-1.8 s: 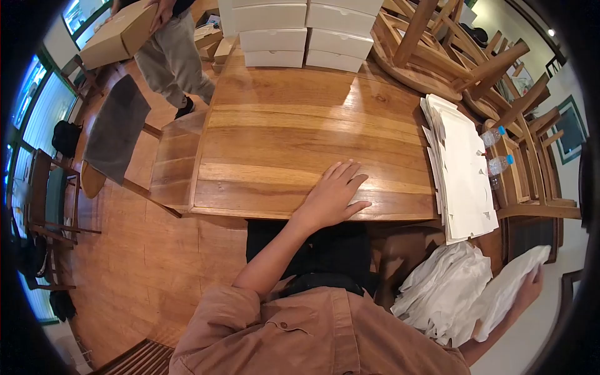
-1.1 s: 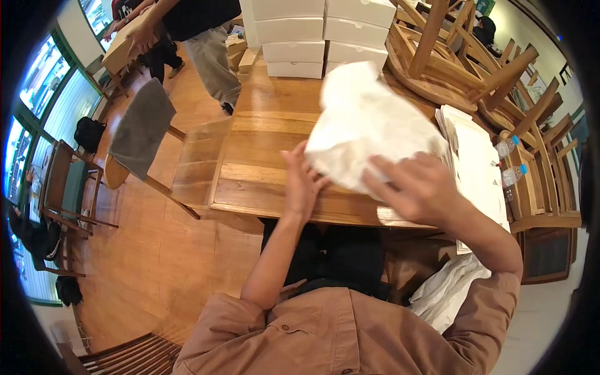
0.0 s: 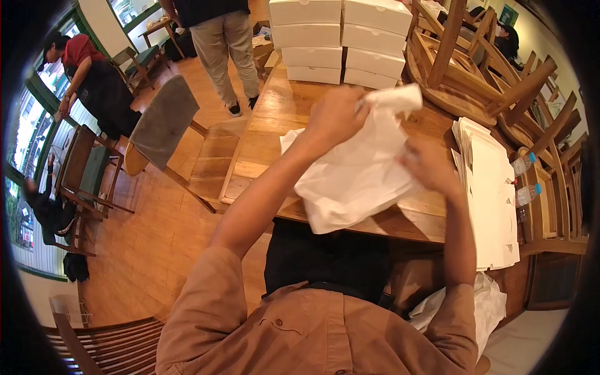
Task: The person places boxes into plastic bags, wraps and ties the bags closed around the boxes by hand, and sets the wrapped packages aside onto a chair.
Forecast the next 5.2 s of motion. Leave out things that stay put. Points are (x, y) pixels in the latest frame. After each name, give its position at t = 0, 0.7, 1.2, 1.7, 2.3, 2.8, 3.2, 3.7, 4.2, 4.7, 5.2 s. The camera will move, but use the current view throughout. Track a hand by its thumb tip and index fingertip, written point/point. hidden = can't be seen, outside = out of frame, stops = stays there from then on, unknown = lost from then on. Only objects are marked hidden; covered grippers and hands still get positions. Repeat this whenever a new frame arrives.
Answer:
white plastic bag: (356, 169) (365, 104) (365, 109) (353, 111) (341, 114) (314, 106) (287, 113) (286, 115) (293, 117) (309, 106) (318, 109)
white cardboard box: (306, 11) (306, 11) (306, 11) (306, 11) (306, 11) (306, 11) (306, 11) (303, 7) (305, 5) outside (430, 52)
left hand: (372, 102)/(358, 98) (324, 121)/(323, 121) (319, 126)/(319, 127) (311, 135)/(312, 131) (296, 130)/(294, 128) (261, 136)/(265, 126) (245, 146)/(251, 137) (247, 149)/(251, 138) (259, 143)/(263, 139) (260, 138)/(265, 135) (263, 134)/(267, 135)
right hand: (400, 155)/(408, 150) (370, 87)/(373, 100) (346, 123)/(348, 121) (334, 124)/(327, 108) (336, 127)/(334, 123) (294, 13)/outside (258, 7)/outside (266, 3)/outside (272, 2)/outside outside (491, 62)/(467, 37)

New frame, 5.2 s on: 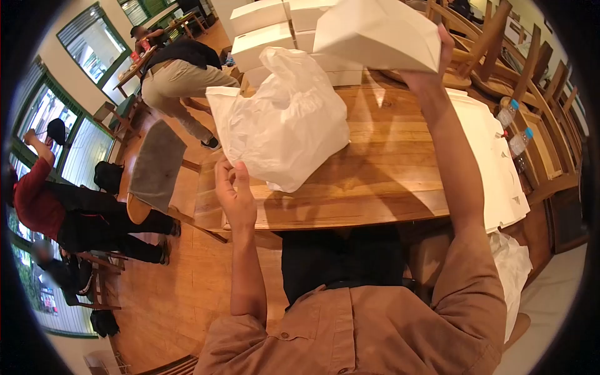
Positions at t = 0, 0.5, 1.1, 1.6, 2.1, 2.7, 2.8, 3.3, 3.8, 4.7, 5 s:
white plastic bag: (284, 122) (301, 131) (307, 131) (314, 131) (304, 131) (326, 122) (327, 120) (348, 160) (344, 172) (358, 179) (363, 183)
white cardboard box: (377, 36) (390, 136) (394, 134) (388, 132) (391, 133) (447, 73) (471, 60) (367, 56) (349, 97) (363, 109) (377, 123)
left hand: (240, 159)/(245, 158) (257, 126)/(244, 130) (255, 132)/(248, 124) (264, 137)/(254, 132) (259, 141)/(247, 131) (278, 126)/(262, 110) (272, 123)/(265, 103) (259, 107)/(264, 87) (268, 101)/(286, 89) (271, 96)/(287, 109) (280, 91)/(298, 102)
right hand: (436, 24)/(406, 9) (420, 141)/(412, 117) (394, 129)/(408, 96) (375, 129)/(381, 102) (374, 133)/(388, 97) (468, 68)/(456, 63) (513, 53)/(488, 31) outside (405, 101)/(345, 67) (409, 153)/(344, 72) (428, 158)/(354, 88)

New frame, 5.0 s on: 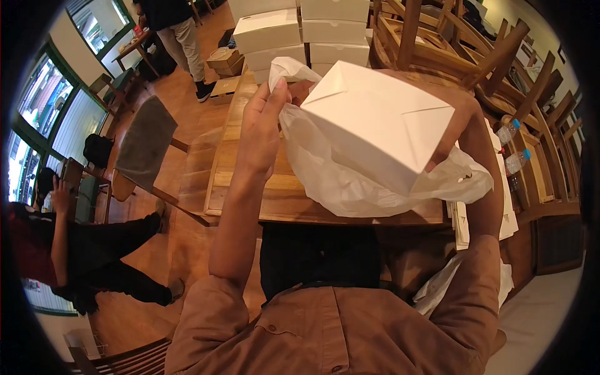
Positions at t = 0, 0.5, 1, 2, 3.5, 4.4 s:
white plastic bag: (356, 183) (355, 177) (355, 155) (362, 153) (355, 142) (351, 148)
white cardboard box: (377, 122) (356, 154) (343, 148) (353, 162) hidden hidden
left hand: (280, 76)/(297, 90) (294, 82)/(309, 85) (323, 100)/(323, 96) (317, 177)/(315, 157) (313, 164)/(314, 155) (343, 179)/(319, 174)
right hand: (427, 166)/(359, 82) (393, 173)/(335, 101) (369, 189)/(344, 104) (359, 173)/(341, 124) (378, 155)/(359, 145) (368, 182)/(370, 161)

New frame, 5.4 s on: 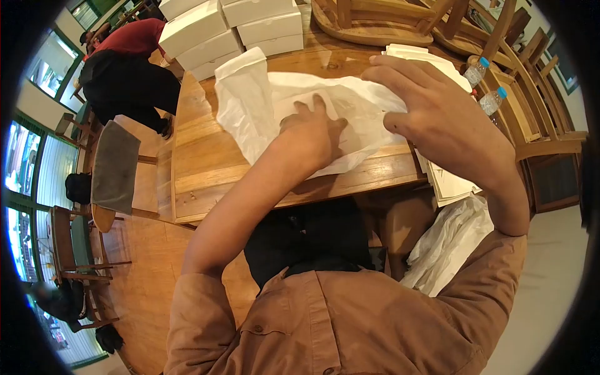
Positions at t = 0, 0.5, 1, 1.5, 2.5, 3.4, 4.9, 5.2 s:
white plastic bag: (305, 117) (283, 124) (283, 120) (277, 114) (288, 119) (273, 122) (259, 97) (254, 88)
white cardboard box: (323, 127) hidden hidden hidden (280, 129) (274, 122) (261, 106) (261, 106)
left hand: (334, 145)/(339, 117) (321, 141)/(319, 118) (319, 133)/(315, 118) (311, 133)/(308, 125) (213, 180)/(164, 139) (216, 129)/(231, 124) (216, 63)/(179, 39) (176, 57)/(193, 46)
right hand: (401, 119)/(406, 118) (385, 152)/(373, 143) (351, 154)/(355, 147) (340, 130)/(336, 122) (319, 92)/(325, 65) (297, 81)/(293, 77) (334, 82)/outside (322, 50)/outside

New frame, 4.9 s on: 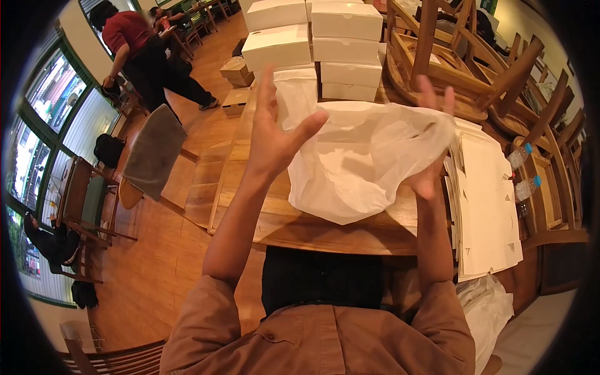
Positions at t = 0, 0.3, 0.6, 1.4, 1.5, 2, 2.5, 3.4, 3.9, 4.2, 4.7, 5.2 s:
white plastic bag: (354, 159) (349, 147) (356, 148) (345, 154) (348, 157) (337, 174) (337, 174) (340, 176) stops
white cardboard box: (342, 167) (342, 167) (342, 167) (343, 170) (343, 172) (338, 182) (338, 182) hidden hidden hidden hidden hidden
left hand: (324, 112)/(282, 64) (277, 83)/(291, 75) (293, 194)/(259, 117) (316, 167)/(305, 136) (319, 170)/(304, 132) (311, 165)/(301, 158) (298, 153)/(299, 140) (301, 124)/(319, 126) (328, 126)/(328, 133) (340, 144)/(340, 134) (342, 132)/(341, 147) (333, 127)/(343, 140)
right hand: (429, 176)/(436, 79) (428, 143)/(423, 60) (405, 181)/(398, 129) (362, 176)/(378, 130) (361, 179)/(374, 135) (366, 172)/(382, 132) (371, 164)/(369, 152) (363, 144)/(365, 126) (358, 150)/(346, 153) (346, 151)/(338, 139) (339, 155)/(352, 134) (359, 162)/(349, 155)

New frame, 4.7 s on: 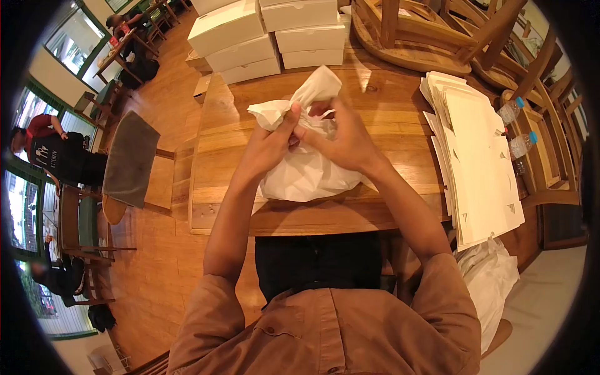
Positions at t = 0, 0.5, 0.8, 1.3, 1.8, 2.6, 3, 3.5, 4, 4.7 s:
white plastic bag: (309, 155) (309, 159) (308, 161) (313, 158) (314, 158) (315, 152) (316, 152) (307, 141) (287, 138) (258, 144)
left hand: (300, 103)/(304, 120) (289, 99)/(305, 112) (306, 120)/(317, 118) (318, 163)/(333, 146) (303, 167)/(321, 153) (313, 179)/(312, 166) (314, 186)/(299, 183) (311, 187)/(277, 134) (271, 177)/(243, 140) (215, 174)/(227, 160)
right hand: (301, 130)/(315, 104) (325, 135)/(311, 128) (316, 142)/(311, 116) (317, 138)/(312, 103) (321, 121)/(316, 122) (320, 99)/(321, 101) (324, 96)/(326, 98) (349, 83)/(341, 104) (322, 109)/(320, 117) (327, 120)/(316, 98)

